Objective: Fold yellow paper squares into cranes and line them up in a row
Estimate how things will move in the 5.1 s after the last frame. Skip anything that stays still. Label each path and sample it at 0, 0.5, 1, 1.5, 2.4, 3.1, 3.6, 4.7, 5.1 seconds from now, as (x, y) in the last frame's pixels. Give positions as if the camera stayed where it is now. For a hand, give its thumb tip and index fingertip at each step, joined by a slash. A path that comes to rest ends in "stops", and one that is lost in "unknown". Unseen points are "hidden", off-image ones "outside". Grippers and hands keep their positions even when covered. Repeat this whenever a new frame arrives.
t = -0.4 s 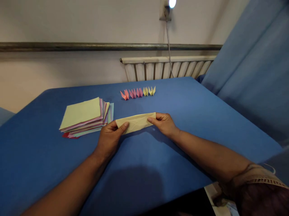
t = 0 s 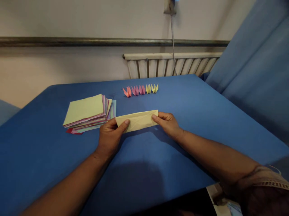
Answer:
folded yellow paper sheet: (138, 121) (139, 123) (139, 121) (136, 120) (138, 123) (138, 122) (140, 120) (142, 126) (144, 128)
left hand: (130, 121)/(130, 119) (131, 123)/(129, 121) (139, 126)/(137, 120) (135, 124)/(133, 120) (137, 126)/(135, 121) (134, 124)/(133, 122) (132, 124)/(133, 123) (143, 131)/(139, 131) (144, 131)/(142, 123)
right hand: (152, 116)/(148, 120) (152, 116)/(149, 120) (145, 126)/(146, 122) (147, 123)/(151, 125) (148, 121)/(146, 120) (149, 122)/(148, 121) (150, 120)/(151, 122) (146, 128)/(150, 127) (144, 132)/(146, 126)

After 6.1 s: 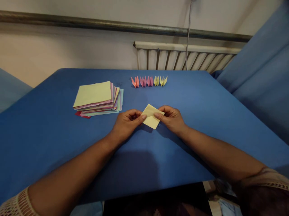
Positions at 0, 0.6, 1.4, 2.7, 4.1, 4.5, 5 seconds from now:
left hand: (148, 116)/(144, 117) (145, 117)/(143, 115) (157, 130)/(157, 116) (153, 150)/(153, 126) (146, 121)/(143, 123) (152, 128)/(152, 124) (146, 122)/(148, 120)
right hand: (153, 114)/(156, 117) (156, 120)/(155, 116) (149, 138)/(146, 121) (156, 137)/(154, 125) (157, 120)/(158, 121) (158, 121)/(156, 120) (159, 116)/(155, 111)

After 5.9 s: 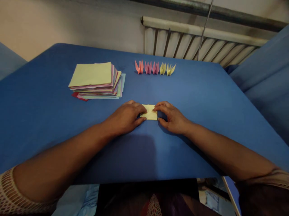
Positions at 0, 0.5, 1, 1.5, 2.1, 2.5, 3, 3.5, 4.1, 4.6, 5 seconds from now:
left hand: (145, 119)/(148, 114) (145, 122)/(146, 115) (147, 121)/(146, 119) (145, 117)/(144, 118) (143, 119)/(146, 114) (140, 116)/(140, 116) (140, 120)/(139, 119) (148, 116)/(145, 116) (147, 115)/(149, 113) (145, 116)/(148, 114) (147, 115)/(148, 113)
right hand: (160, 119)/(153, 112) (158, 119)/(152, 113) (156, 115)/(155, 116) (156, 112)/(157, 114) (155, 116)/(147, 112) (156, 115)/(148, 112) (156, 115)/(149, 112) (156, 114)/(149, 111) (156, 112)/(151, 106) (155, 127)/(153, 128) (157, 115)/(150, 111)

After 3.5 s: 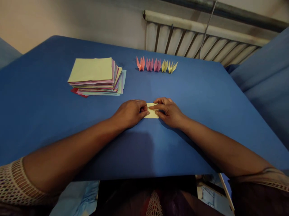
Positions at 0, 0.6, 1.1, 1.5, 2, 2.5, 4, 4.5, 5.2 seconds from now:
folded yellow paper sheet: (152, 111) (152, 110) (150, 113) (150, 114) (150, 117) (150, 116) stops
left hand: (149, 113)/(146, 113) (148, 113)/(149, 110) (145, 113)/(149, 112) (148, 112)/(149, 111) (146, 126)/(149, 122) (149, 124)/(147, 126) (142, 127)/(148, 124) (143, 130)/(150, 125) (148, 120)/(149, 120)
right hand: (157, 112)/(149, 109) (156, 110)/(152, 104) (155, 125)/(154, 126) (158, 113)/(150, 109) (156, 127)/(153, 122) (152, 126)/(151, 122) (159, 125)/(152, 121) (158, 124)/(152, 122) (156, 124)/(152, 123)

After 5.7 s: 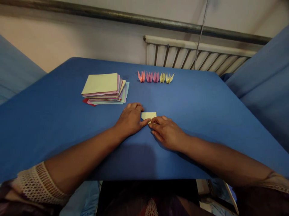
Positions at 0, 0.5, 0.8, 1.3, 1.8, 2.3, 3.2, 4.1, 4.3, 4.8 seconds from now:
folded yellow paper sheet: (149, 118) (147, 116) (147, 116) (146, 115) (158, 109) (158, 109) (159, 109) (161, 106) (161, 106) (159, 109)
left hand: (149, 119)/(145, 112) (147, 117)/(142, 111) (144, 118)/(142, 114) (147, 119)/(144, 111) (159, 109)/(158, 93) (161, 111)/(157, 107) (159, 109)/(156, 102) (159, 110)/(156, 103) (158, 110)/(155, 103) (158, 104)/(154, 102)
right hand: (153, 132)/(148, 126) (150, 128)/(147, 126) (150, 128)/(146, 125) (150, 127)/(147, 126) (160, 104)/(162, 101) (157, 107)/(159, 111) (158, 107)/(160, 111) (159, 104)/(161, 108) (159, 104)/(161, 109) (157, 108)/(160, 111)

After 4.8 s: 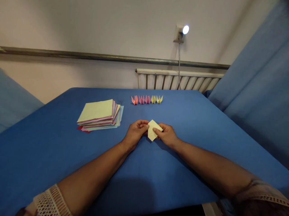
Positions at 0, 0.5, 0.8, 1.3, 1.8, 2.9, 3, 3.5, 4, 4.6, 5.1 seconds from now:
left hand: (152, 125)/(149, 123) (154, 129)/(151, 125) (152, 127)/(148, 123) (155, 128)/(150, 122) (149, 123)/(151, 125) (151, 126)/(149, 121) (151, 126)/(150, 122) (157, 133)/(152, 123) (154, 132)/(153, 124) (149, 128)/(148, 129) (150, 129)/(149, 128)
right hand: (152, 129)/(155, 132) (153, 127)/(156, 130) (155, 128)/(154, 128) (156, 126)/(155, 127) (158, 122)/(154, 127) (155, 126)/(157, 130) (155, 126)/(158, 130) (154, 127)/(158, 131) (155, 126)/(157, 126) (155, 128)/(156, 129) (157, 129)/(153, 123)

